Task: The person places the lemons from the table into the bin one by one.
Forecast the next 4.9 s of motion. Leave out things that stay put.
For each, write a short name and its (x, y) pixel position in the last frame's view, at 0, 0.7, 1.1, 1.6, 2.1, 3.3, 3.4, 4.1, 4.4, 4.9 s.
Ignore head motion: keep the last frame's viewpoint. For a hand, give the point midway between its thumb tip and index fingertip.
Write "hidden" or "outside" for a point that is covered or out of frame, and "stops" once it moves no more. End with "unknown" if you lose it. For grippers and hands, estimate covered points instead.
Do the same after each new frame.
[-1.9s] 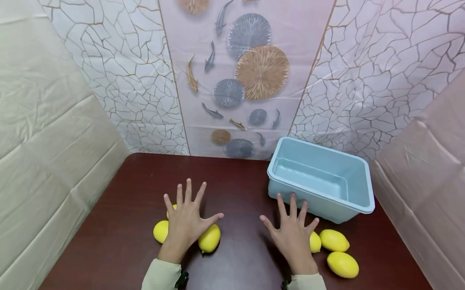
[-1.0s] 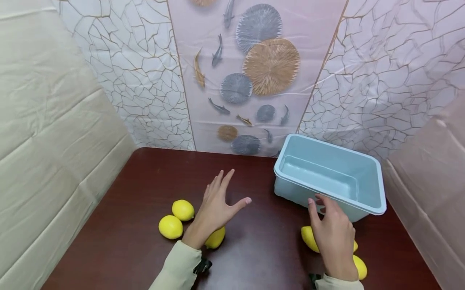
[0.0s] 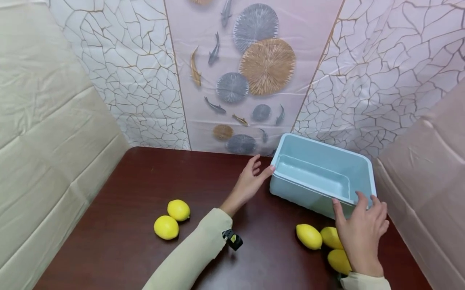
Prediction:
light blue plastic bin: (323, 176) (322, 176) (321, 176) (321, 176) (323, 177) (319, 179) (319, 179) (317, 178) (314, 178) (311, 180)
left hand: (270, 159) (278, 154) (276, 151) (283, 145) (284, 146) (281, 155) (284, 155) (293, 159) (288, 159) (281, 160)
right hand: (350, 196) (357, 182) (361, 172) (373, 170) (375, 173) (359, 172) (359, 173) (354, 168) (352, 166) (350, 164)

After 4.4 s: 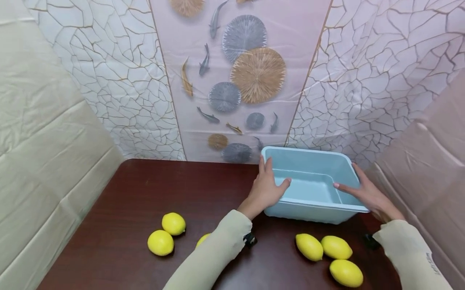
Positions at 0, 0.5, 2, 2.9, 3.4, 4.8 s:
light blue plastic bin: (311, 184) (307, 186) (289, 189) (287, 190) (282, 192) (260, 200)
left hand: (283, 166) (276, 167) (256, 174) (242, 180) (237, 176) (213, 184)
right hand: (348, 171) (346, 169) (331, 170) (333, 174) (332, 178) (311, 193)

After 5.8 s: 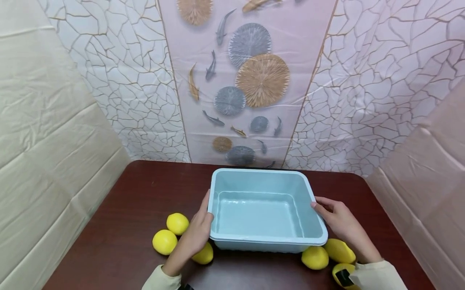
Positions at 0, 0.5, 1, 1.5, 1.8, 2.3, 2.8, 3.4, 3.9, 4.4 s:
light blue plastic bin: (265, 209) (257, 210) (253, 210) (252, 209) (248, 208) stops
yellow lemon: (165, 242) (165, 242) (165, 242) (165, 242) (165, 242) (165, 242) (165, 242) (165, 242) (165, 238) (154, 238)
left hand: (215, 198) (208, 197) (204, 197) (204, 196) (201, 196) (200, 196) (195, 199) (196, 231) (203, 242) (204, 248)
right hand: (315, 199) (308, 201) (303, 205) (305, 203) (302, 201) (300, 204) stops

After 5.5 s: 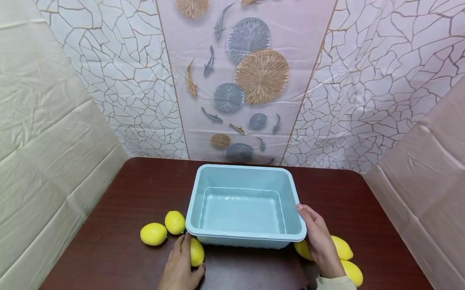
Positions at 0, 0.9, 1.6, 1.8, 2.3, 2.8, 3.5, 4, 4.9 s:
yellow lemon: (194, 252) (194, 256) (195, 252) (194, 253) (192, 258) (193, 255) (193, 226) (195, 213) (205, 197)
left hand: (202, 247) (205, 250) (204, 247) (205, 249) (204, 253) (205, 253) (204, 224) (206, 212) (213, 197)

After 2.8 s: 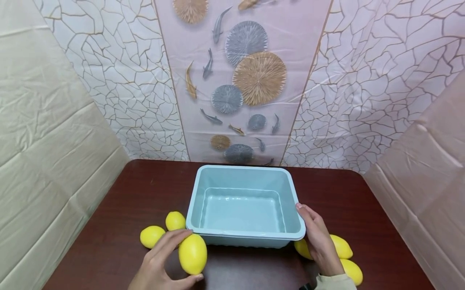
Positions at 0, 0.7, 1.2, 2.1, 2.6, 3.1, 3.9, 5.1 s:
yellow lemon: (193, 254) (193, 225) (195, 212) (205, 197) (209, 193) (211, 191) (213, 193) (211, 210)
left hand: (204, 252) (204, 224) (205, 212) (213, 197) (217, 193) (218, 191) stops

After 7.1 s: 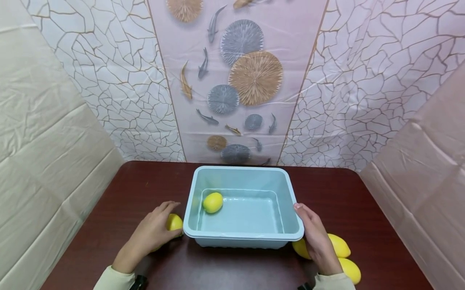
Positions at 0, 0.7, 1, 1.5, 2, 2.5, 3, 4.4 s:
yellow lemon: (173, 223) (174, 224) (174, 224) (175, 224) (175, 223) (174, 218) (174, 211) (177, 198)
left hand: (187, 215) (186, 219) (182, 222) (185, 221) (183, 221) (185, 214) (185, 208) (185, 196)

